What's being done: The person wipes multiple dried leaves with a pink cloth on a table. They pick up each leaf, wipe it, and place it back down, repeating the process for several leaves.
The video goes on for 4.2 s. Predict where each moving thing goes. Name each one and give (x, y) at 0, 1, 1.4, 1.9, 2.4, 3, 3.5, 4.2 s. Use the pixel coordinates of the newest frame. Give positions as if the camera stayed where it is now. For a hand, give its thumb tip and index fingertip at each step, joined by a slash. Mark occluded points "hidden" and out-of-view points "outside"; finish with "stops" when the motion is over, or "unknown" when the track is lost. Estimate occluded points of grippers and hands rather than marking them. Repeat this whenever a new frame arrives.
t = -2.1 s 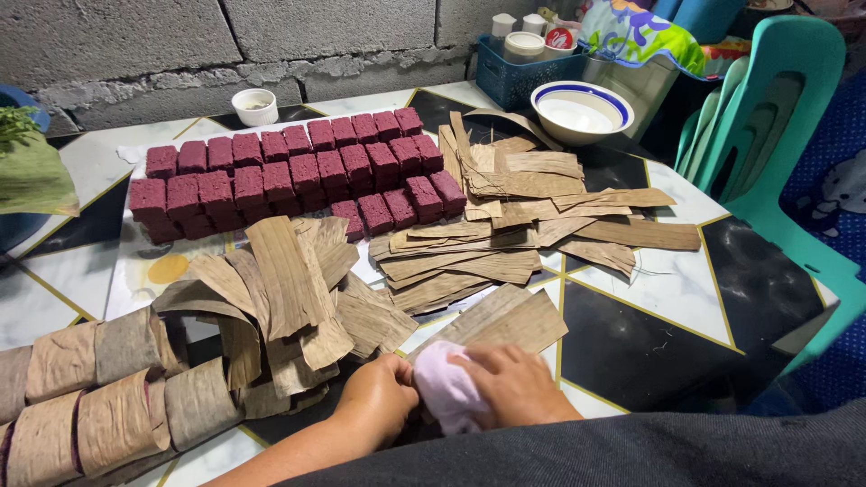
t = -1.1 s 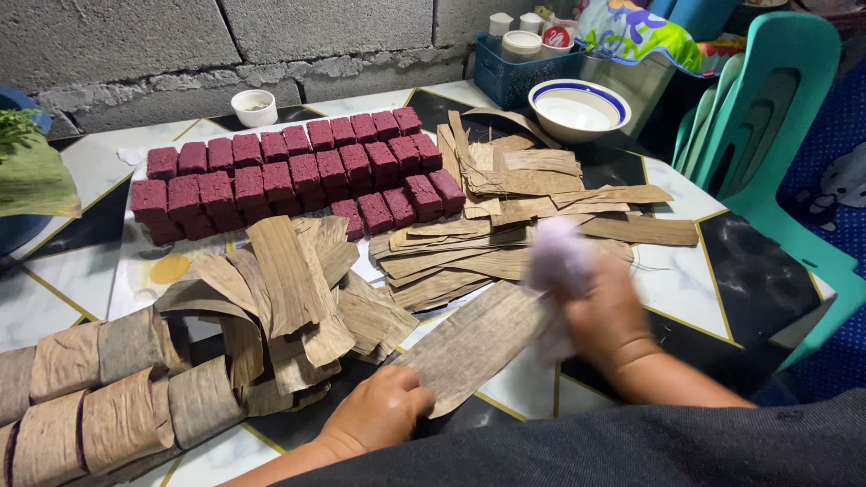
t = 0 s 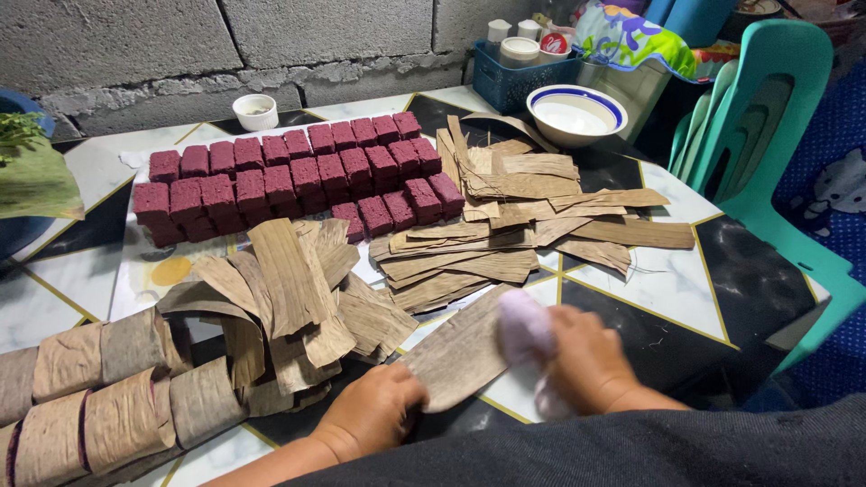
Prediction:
pink cloth: (528, 335) (560, 322) (546, 311) (505, 343) (452, 375) (575, 284) (471, 325) (471, 334)
wide dried leaf strip: (460, 352) (283, 284) (284, 300) stops
dried leaf strip: (469, 342) (469, 342) (477, 357) (466, 376) (501, 332) (494, 337) (437, 354) (446, 352)
left hand: (411, 415)/(420, 403) (365, 358)/(352, 327) (427, 435)/(436, 397) (436, 440)/(445, 401) (429, 432)/(434, 402) (418, 379)/(433, 367) (426, 385)/(410, 353) (417, 382)/(412, 370)
right hand: (553, 360)/(547, 321) (564, 339)/(582, 311) (554, 330)/(563, 299) (532, 358)/(519, 323) (474, 388)/(457, 339) (568, 289)/(574, 279) (490, 343)/(481, 305) (495, 339)/(488, 314)

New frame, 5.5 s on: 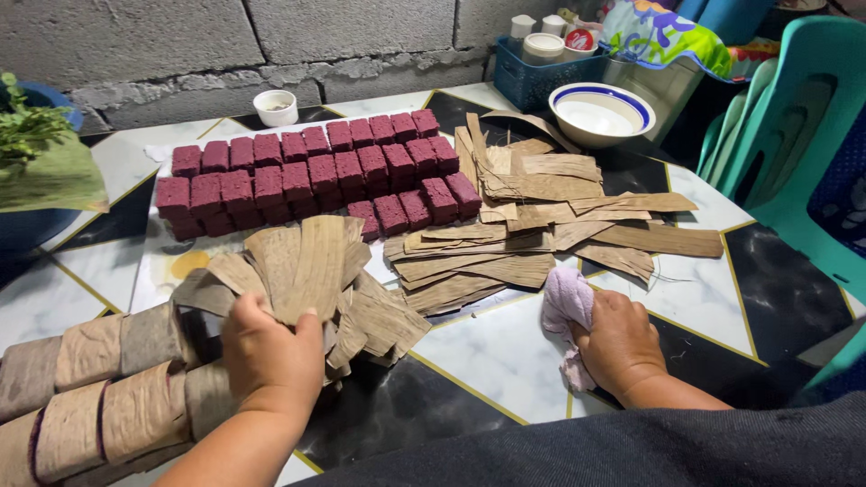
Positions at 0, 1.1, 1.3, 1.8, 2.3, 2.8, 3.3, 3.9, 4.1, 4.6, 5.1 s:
pink cloth: (567, 314) (569, 313) (577, 315) (589, 268) (468, 376) (511, 351) (530, 329) (454, 368) (494, 348) (468, 370) (497, 341)
dried leaf strip: hidden (494, 247) (511, 251) (493, 353) (518, 332) (548, 318) (493, 349) (535, 332) (472, 361) (528, 335) (464, 365)
dried leaf strip: hidden (495, 273) (486, 306) (473, 404) stops
left hand: (310, 311)/(256, 291) (435, 253)/(445, 240) (413, 248)/(407, 231) (414, 376)/(418, 366) (422, 402)/(428, 378) (455, 387)/(459, 366) (442, 388)/(446, 376) (448, 433)/(433, 417) (447, 433)/(443, 409) (431, 412)/(438, 408) (431, 404)/(444, 401)
right hand: (573, 328)/(591, 304) (576, 330)/(589, 297) (589, 330)/(596, 309) (584, 282)/(600, 268) (496, 392)/(479, 339) (521, 364)/(509, 336) (526, 332)/(515, 327) (484, 391)/(450, 343) (527, 357)/(503, 330) (500, 392)/(466, 346) (527, 358)/(509, 320)

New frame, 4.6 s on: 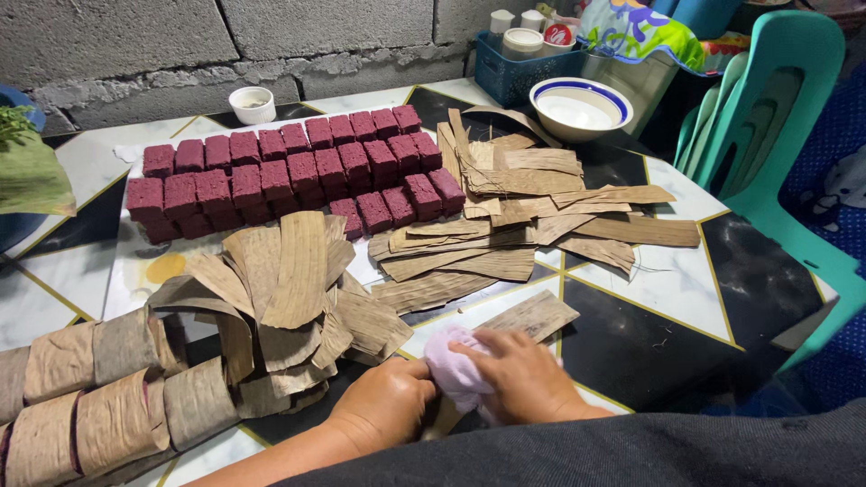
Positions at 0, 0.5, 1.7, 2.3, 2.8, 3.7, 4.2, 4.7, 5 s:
pink cloth: (456, 365) (483, 335) (641, 262) (442, 381) (486, 309) (459, 363) (572, 277) (553, 286) (551, 290)
dried leaf strip: (514, 327) (452, 360) (445, 290) (484, 317) (456, 364) (492, 329) (453, 291) (285, 273) (286, 273)
left hand: (420, 408)/(427, 404) (420, 400)/(433, 397) (402, 366)/(417, 356) (411, 394)/(409, 374) (420, 397)/(407, 375) (418, 401)/(405, 378) (391, 334)/(392, 324) (273, 307)/(268, 302) (315, 316)/(279, 281)
right hand: (488, 386)/(453, 341) (514, 351)/(495, 314) (585, 271)/(589, 248) (458, 418)/(440, 354) (508, 320)/(504, 299) (492, 377)/(472, 339) (582, 252)/(559, 266) (572, 259)/(537, 276) (559, 260)/(530, 277)

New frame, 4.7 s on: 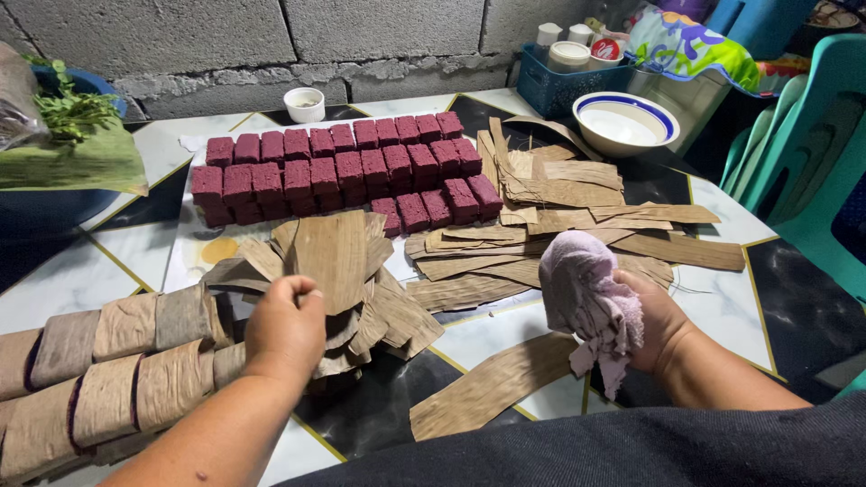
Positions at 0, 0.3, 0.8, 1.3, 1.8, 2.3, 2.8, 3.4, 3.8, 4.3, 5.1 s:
pink cloth: (587, 298) (585, 300) (584, 316) (501, 333) (569, 314) (520, 330) (625, 279) (458, 376) (524, 330) (467, 378) (489, 369)
dried leaf strip: (494, 384) (494, 384) (508, 363) (479, 371) (498, 356) (484, 366) (508, 327) (524, 332) (483, 365) (529, 336) (524, 336)
left hand: (316, 292)/(311, 287) (356, 304)/(326, 267) (449, 439)/(466, 410) (437, 429)/(452, 408) (443, 426)/(447, 411) (451, 433)/(444, 411) (440, 368)/(436, 358) (427, 387)/(432, 368) (442, 387)/(434, 374) (434, 383)/(436, 373) (435, 389)/(434, 377)
right hand: (609, 272)/(572, 286) (596, 272)/(565, 286) (588, 304)/(565, 301) (526, 359)/(506, 316) (585, 329)/(583, 300) (546, 353)/(537, 321) (628, 277)/(624, 261) (469, 415)/(462, 345) (538, 350)/(546, 329) (483, 400)/(480, 357) (512, 374)/(501, 342)

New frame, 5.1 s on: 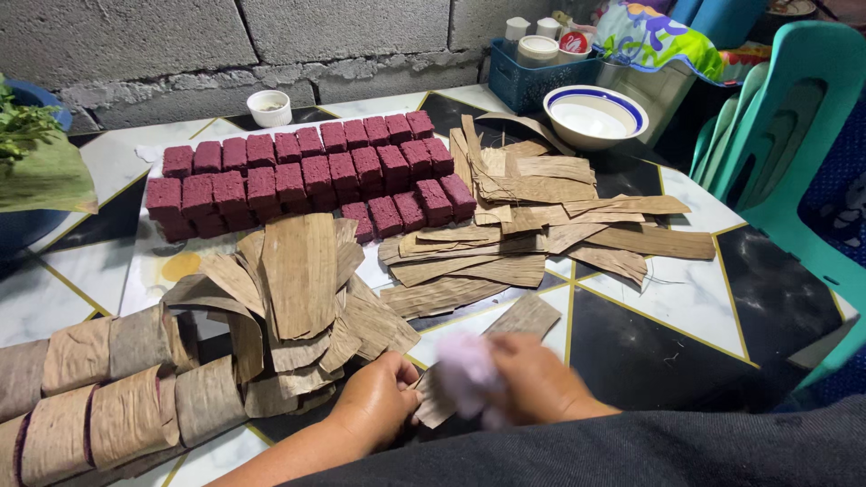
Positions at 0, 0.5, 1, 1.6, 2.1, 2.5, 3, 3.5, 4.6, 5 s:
pink cloth: (468, 373) (566, 323) (564, 322) (564, 324) (565, 323) (562, 321) (564, 324) (581, 313) (537, 319) (445, 384)
dried leaf strip: (501, 338) (391, 240) (307, 283) (324, 270) (331, 247) (331, 284) stops
dried leaf strip: (441, 295) (441, 295) (441, 295) (441, 295) (441, 295) (441, 295) (456, 289) (472, 276) (466, 362) (505, 338)
left hand: (415, 398)/(413, 385) (333, 317)/(325, 306) (319, 333)/(285, 310) (374, 332)/(358, 296) (379, 318)/(350, 284) (412, 323)/(413, 304) (420, 307)/(418, 272) (408, 284)/(409, 278) (415, 392)/(405, 375) (408, 391)/(406, 378)
right hand: (491, 377)/(479, 345) (560, 330)/(578, 324) (560, 330)/(578, 321) (562, 331)/(585, 313) (563, 329)/(584, 314) (560, 329)/(580, 308) (561, 329)/(580, 309) (581, 321)/(592, 310) (540, 333)/(549, 312) (471, 407)/(448, 353)

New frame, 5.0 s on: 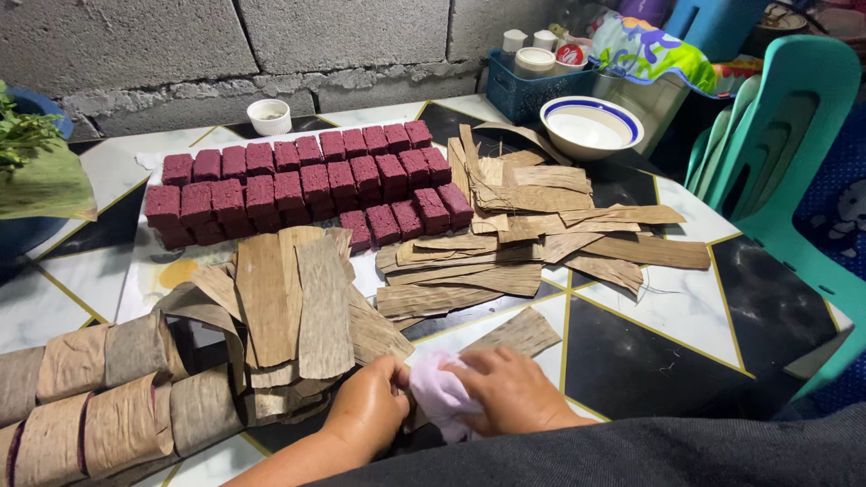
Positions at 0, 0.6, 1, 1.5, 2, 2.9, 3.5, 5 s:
pink cloth: (442, 391) (602, 280) (477, 358) (548, 333) (515, 353) (592, 325) (591, 325) (545, 323)
dried leaf strip: (503, 345) (487, 322) (454, 392) (481, 380) (469, 389) (271, 272) (273, 288) (273, 288)
dried leaf strip: (436, 299) (436, 299) (436, 299) (436, 299) (436, 299) (436, 299) (446, 297) (473, 377)
left hand: (405, 398)/(404, 385) (414, 363)/(414, 347) (431, 444)/(429, 427) (429, 446)/(423, 438) (426, 442)/(426, 433) (343, 354)/(329, 332) (397, 311)/(389, 287) (426, 402)/(412, 406)
right hand: (469, 415)/(446, 360) (596, 282)/(603, 271) (498, 372)/(490, 338) (560, 352)/(561, 329) (542, 371)/(530, 337) (590, 336)/(608, 325) (590, 338)/(613, 315) (551, 339)/(559, 314)

